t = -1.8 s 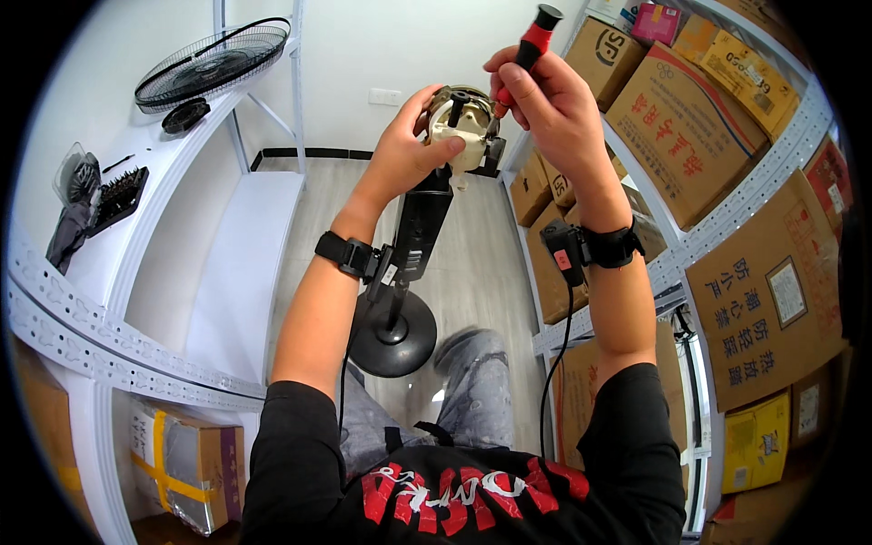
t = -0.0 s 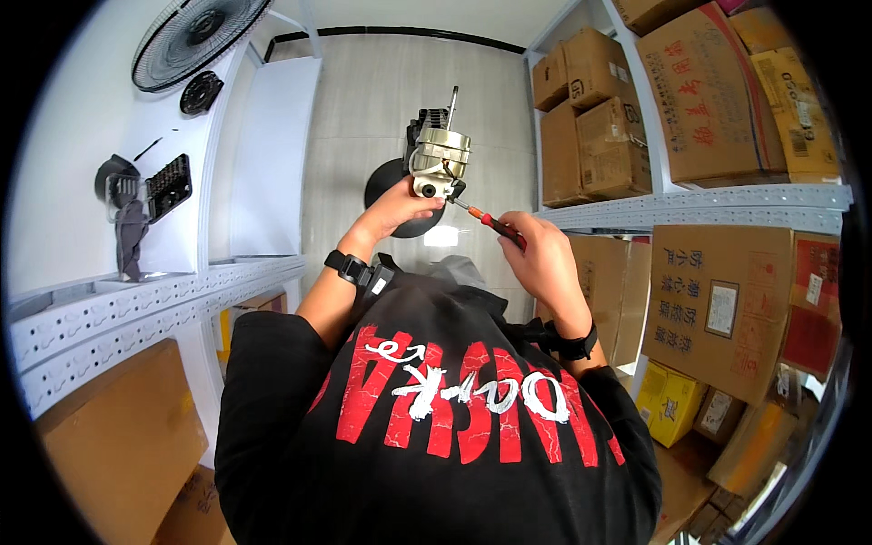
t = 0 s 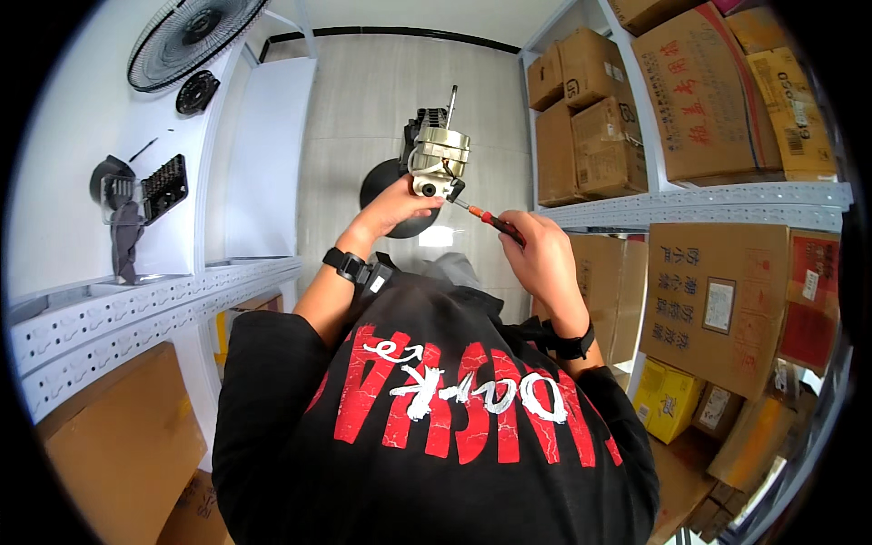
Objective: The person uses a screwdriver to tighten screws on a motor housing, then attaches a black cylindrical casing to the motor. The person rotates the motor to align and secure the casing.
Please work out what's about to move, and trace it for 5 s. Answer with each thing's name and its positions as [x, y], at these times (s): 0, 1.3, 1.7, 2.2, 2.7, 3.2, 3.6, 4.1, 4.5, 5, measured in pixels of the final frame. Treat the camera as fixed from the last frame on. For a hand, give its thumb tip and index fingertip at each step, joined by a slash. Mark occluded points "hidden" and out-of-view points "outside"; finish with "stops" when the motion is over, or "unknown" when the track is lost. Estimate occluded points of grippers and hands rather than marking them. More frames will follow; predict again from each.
red and black screwdriver: [493, 221] [464, 207] [462, 204] [471, 208] [466, 204] [457, 196] [464, 197] [478, 198] stops
right hand: [509, 237]/[507, 220] [479, 225]/[475, 219] [477, 218]/[476, 212] [484, 222]/[484, 219] [479, 226]/[476, 222] [471, 223]/[464, 206] [476, 213]/[470, 193] [468, 202]/[488, 195] [472, 217]/[474, 196] [460, 198]/[473, 183]

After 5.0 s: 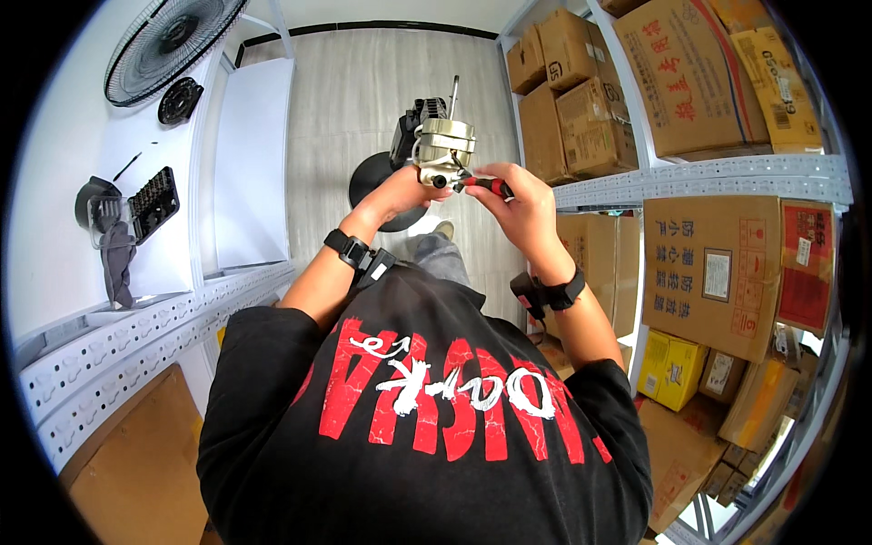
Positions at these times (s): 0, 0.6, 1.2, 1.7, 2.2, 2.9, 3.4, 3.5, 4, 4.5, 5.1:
red and black screwdriver: [488, 184] [473, 192] [470, 188] [475, 190] [482, 181] [474, 182] [480, 186] [475, 181] [476, 184] [492, 185] [491, 194]
left hand: [452, 192]/[453, 183] [411, 173]/[408, 145] [452, 193]/[459, 177] [459, 194]/[470, 182] [472, 191]/[468, 177] [469, 191]/[465, 177] [466, 196]/[467, 182] [468, 193]/[467, 177] [464, 196]/[472, 182] [440, 177]/[452, 161] [451, 177]/[463, 172]
right hand: [473, 186]/[486, 171] [469, 204]/[476, 189] [458, 199]/[477, 185] [473, 201]/[471, 179] [473, 197]/[481, 172] [465, 200]/[469, 169] [464, 192]/[476, 177] [462, 189]/[474, 172] [470, 196]/[475, 176] [490, 192]/[493, 175] [488, 203]/[490, 184]

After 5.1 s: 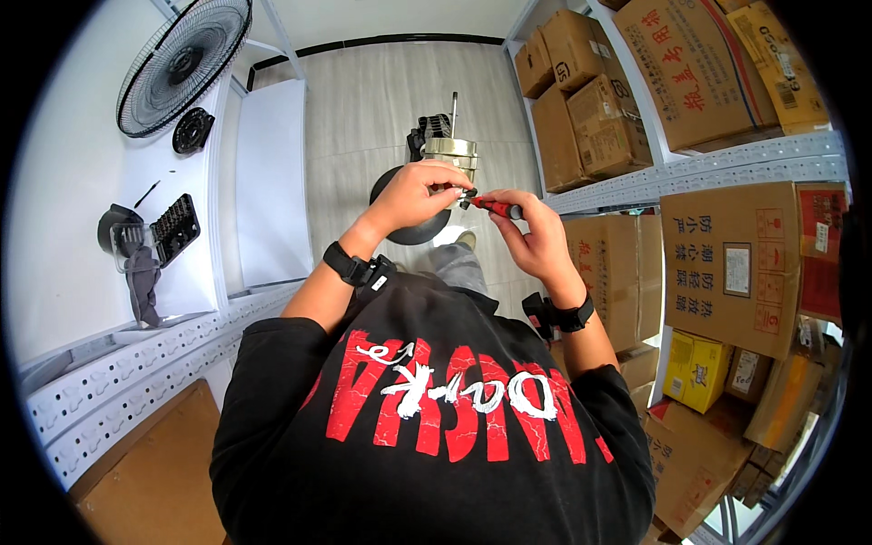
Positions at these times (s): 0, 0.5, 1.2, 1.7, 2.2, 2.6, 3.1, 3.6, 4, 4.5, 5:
red and black screwdriver: [496, 207] [486, 197] [482, 197] [478, 197] [478, 192] [482, 190] [475, 189] [470, 187] [478, 196] [479, 197] [491, 199]
left hand: [458, 192]/[469, 186] [457, 193]/[470, 187] [468, 210]/[466, 188] [462, 204]/[461, 194] [467, 206]/[465, 191] [472, 203]/[479, 180] [466, 202]/[472, 187] [467, 203]/[463, 189] [469, 205]/[471, 188] [471, 207]/[479, 189] [465, 203]/[480, 188]
right hand: [494, 216]/[494, 198] [488, 208]/[489, 192] [469, 207]/[485, 197] [471, 214]/[470, 192] [467, 209]/[468, 187] [469, 201]/[483, 189] [470, 203]/[467, 183] [461, 203]/[465, 185] [468, 205]/[479, 190] [476, 208]/[470, 191] [474, 208]/[490, 193]

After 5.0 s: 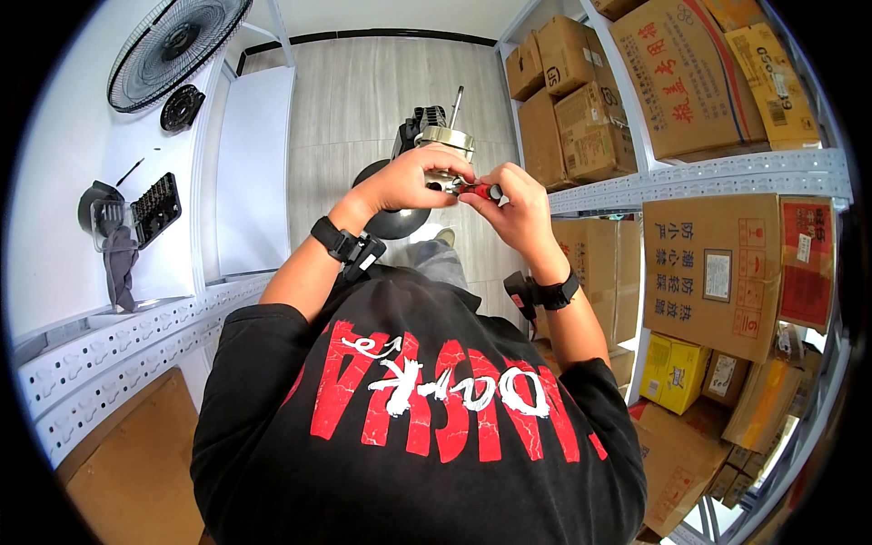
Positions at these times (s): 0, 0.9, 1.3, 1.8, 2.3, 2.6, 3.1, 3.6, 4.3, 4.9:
right hand: [464, 199]/[481, 185] [464, 201]/[470, 182] [467, 207]/[475, 193] [467, 202]/[471, 180] [465, 192]/[479, 179] [465, 197]/[467, 174] [461, 194]/[477, 182] [471, 197]/[478, 181] [473, 196]/[477, 180] [480, 201]/[469, 177]

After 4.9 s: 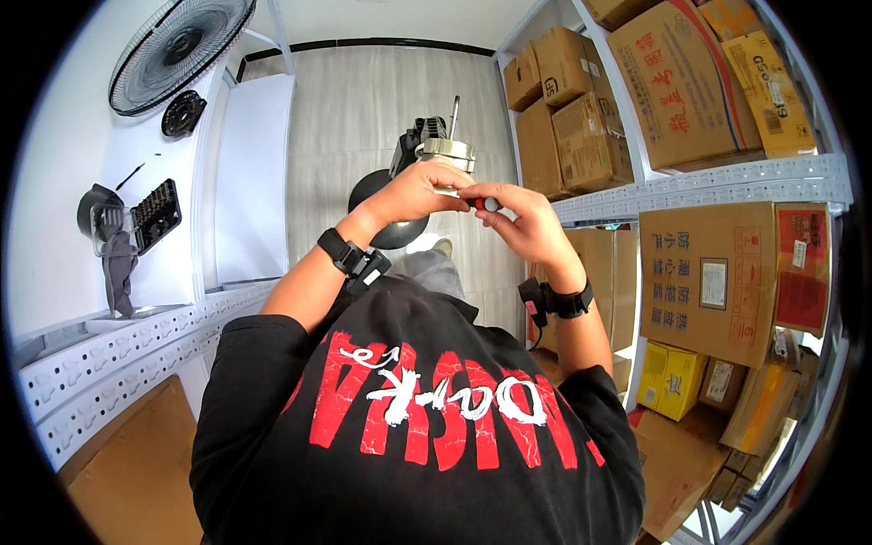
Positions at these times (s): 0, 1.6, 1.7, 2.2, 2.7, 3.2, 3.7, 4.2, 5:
red and black screwdriver: [481, 203] [492, 211] [491, 213] [473, 202] [477, 199] [493, 204] [551, 212] [579, 205] [574, 184]
metal fan motor on black pedestal: [444, 161] [449, 171] [448, 170] [449, 168] [449, 168] [447, 169] [433, 169] [414, 169] [414, 172]
left hand: [466, 209]/[476, 197] [431, 170]/[449, 208] [431, 170]/[450, 208] [432, 170]/[456, 203] [433, 168]/[456, 200] [425, 168]/[450, 197] [411, 192]/[428, 204] [412, 207]/[409, 218] [412, 208]/[409, 218]
right hand: [482, 214]/[472, 191] [488, 220]/[509, 216] [494, 224]/[509, 217] [490, 216]/[491, 210] [495, 213]/[492, 209] [498, 210]/[511, 204] [563, 215]/[569, 210] [590, 206]/[590, 202] [585, 183]/[584, 181]

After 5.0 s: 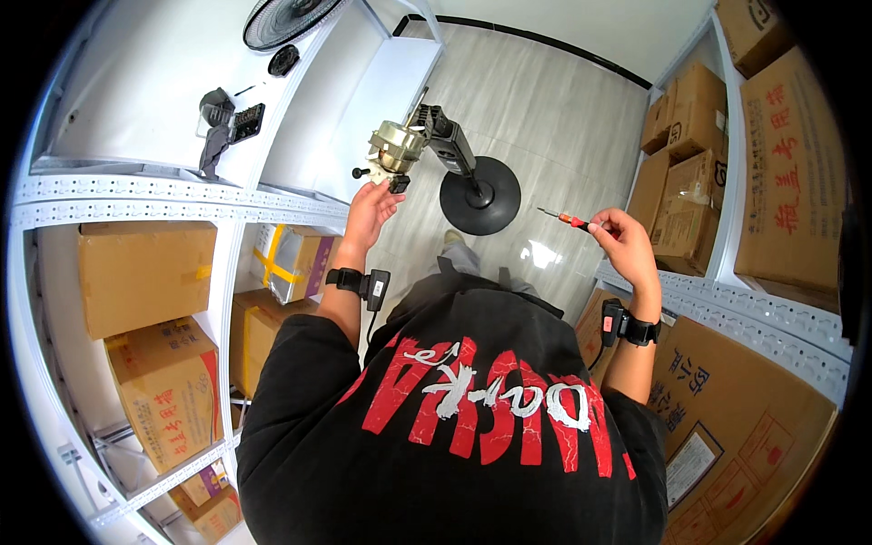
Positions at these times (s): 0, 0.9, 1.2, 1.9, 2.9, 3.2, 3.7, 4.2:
red and black screwdriver: [578, 223] [586, 226] [584, 234] [585, 231] [582, 233] [586, 223] [516, 210] [389, 204]
metal fan motor on black pedestal: [394, 149] [392, 148] [392, 148] [396, 132] [395, 121] [397, 124] [387, 143] [387, 143]
left hand: [385, 179]/[384, 187] [387, 185]/[385, 180] [384, 185]/[378, 179] [382, 171]/[384, 167] [375, 155]/[373, 152] [379, 162]/[380, 156] [347, 211]/[349, 221] [306, 194]/[317, 195]
right hand: [591, 228]/[597, 226] [598, 233]/[603, 230] [597, 245]/[602, 234] [599, 245]/[602, 234] [595, 243]/[598, 234] [601, 236]/[602, 224] [532, 217]/[524, 205] [413, 222]/[399, 217]

